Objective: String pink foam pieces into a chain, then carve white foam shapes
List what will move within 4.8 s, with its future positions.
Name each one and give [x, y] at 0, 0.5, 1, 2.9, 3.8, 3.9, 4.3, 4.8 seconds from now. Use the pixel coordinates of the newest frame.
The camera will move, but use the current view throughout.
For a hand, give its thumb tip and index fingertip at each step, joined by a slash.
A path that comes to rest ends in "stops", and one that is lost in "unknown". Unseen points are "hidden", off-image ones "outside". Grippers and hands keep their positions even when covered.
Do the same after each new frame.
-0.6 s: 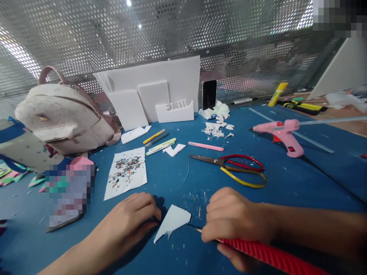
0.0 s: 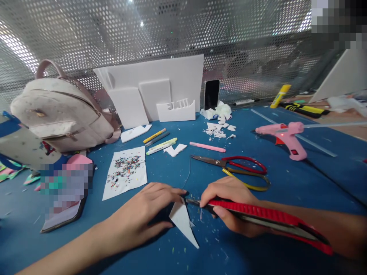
red utility knife: [258, 216] [255, 223] [248, 228] [242, 218] [233, 235] [235, 237] [237, 248] [236, 254]
white foam piece being carved: [182, 219] [183, 219] [185, 217] [189, 221] [194, 219] stops
left hand: [174, 220]/[186, 205] [189, 237]/[174, 217] [185, 252]/[191, 234] [181, 239]/[188, 240] [187, 255]/[197, 228] [186, 247]/[197, 226] [191, 236]/[198, 224] [192, 235]/[194, 234]
right hand: [214, 208]/[203, 207] [211, 214]/[202, 204] [208, 225]/[198, 216] [207, 226]/[197, 211] [213, 226]/[209, 222] [214, 227]/[211, 224] [215, 229]/[218, 239] [217, 232]/[221, 245]

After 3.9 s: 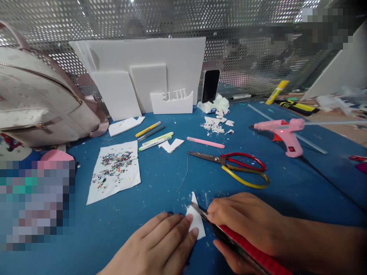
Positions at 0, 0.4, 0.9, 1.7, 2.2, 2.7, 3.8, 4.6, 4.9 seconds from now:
red utility knife: [244, 246] [247, 259] [247, 267] outside outside outside [218, 233] [216, 126] [227, 117]
white foam piece being carved: [195, 223] [196, 223] [195, 223] [195, 224] [194, 225] [194, 225] [183, 213] [167, 197] [172, 206]
left hand: [188, 258]/[199, 232] [195, 247]/[200, 230] [195, 244]/[196, 241] [195, 244]/[195, 246] [195, 244]/[198, 240] [195, 244]/[203, 238] [174, 216]/[185, 211] [169, 197]/[167, 193] [173, 208]/[171, 189]
right hand: [219, 233]/[216, 232] [219, 236]/[224, 248] [223, 240]/[229, 257] [221, 245]/[229, 261] [231, 258]/outside [248, 274]/outside [198, 205]/[196, 203] [227, 126]/[215, 127] [209, 121]/[207, 127]

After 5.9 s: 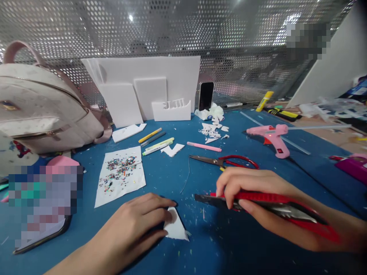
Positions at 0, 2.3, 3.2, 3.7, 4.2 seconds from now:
red utility knife: [267, 206] hidden [231, 260] [233, 258] [235, 256]
left hand: [165, 227]/[177, 224] [173, 230]/[179, 226] stops

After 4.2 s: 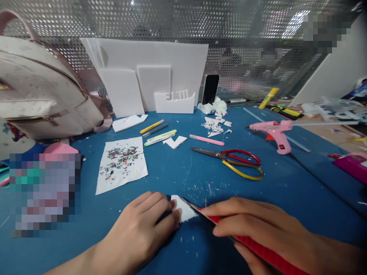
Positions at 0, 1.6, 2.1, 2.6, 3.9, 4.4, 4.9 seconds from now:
red utility knife: [244, 241] hidden hidden [264, 241] hidden [295, 235] [273, 250]
left hand: [178, 217]/[182, 216] [177, 215]/[183, 214] [176, 218]/[181, 216] [179, 217]/[182, 197] [185, 214]/[181, 216] [181, 211]/[180, 213] [182, 215]/[187, 186]

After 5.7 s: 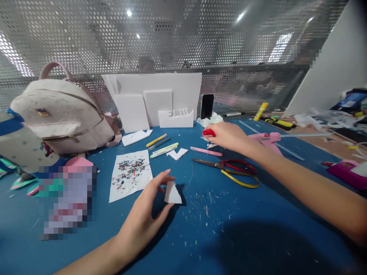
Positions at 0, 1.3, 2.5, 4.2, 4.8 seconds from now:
red utility knife: [210, 133] [191, 179] [225, 164] [221, 214] [223, 212]
white foam piece being carved: [173, 194] [172, 190] [176, 210] [180, 208] [181, 210]
left hand: [168, 200]/[168, 172] [171, 193]/[171, 186] [167, 195]/[174, 191] [171, 225]/[183, 223] [174, 227]/[184, 222]
right hand: [205, 137]/[204, 136] [181, 188]/[192, 196] [196, 167]/[204, 176] [203, 214]/[192, 214] [200, 213]/[200, 217]

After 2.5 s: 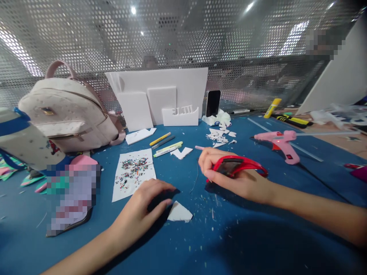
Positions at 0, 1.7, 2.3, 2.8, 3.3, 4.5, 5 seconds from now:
red utility knife: [234, 166] [228, 220] [231, 218] [233, 223] [236, 228] [256, 229] [237, 216]
left hand: [170, 197]/[178, 192] [174, 229]/[187, 226] [177, 230]/[188, 225] [177, 226]/[187, 222] [176, 228]/[188, 223] [178, 233]/[184, 225] [176, 234]/[181, 227]
right hand: [202, 169]/[210, 179] [208, 218]/[196, 218] [205, 217]/[205, 222] [209, 218]/[204, 224] [212, 221]/[211, 230] [235, 230]/[219, 221] [207, 216]/[198, 210]

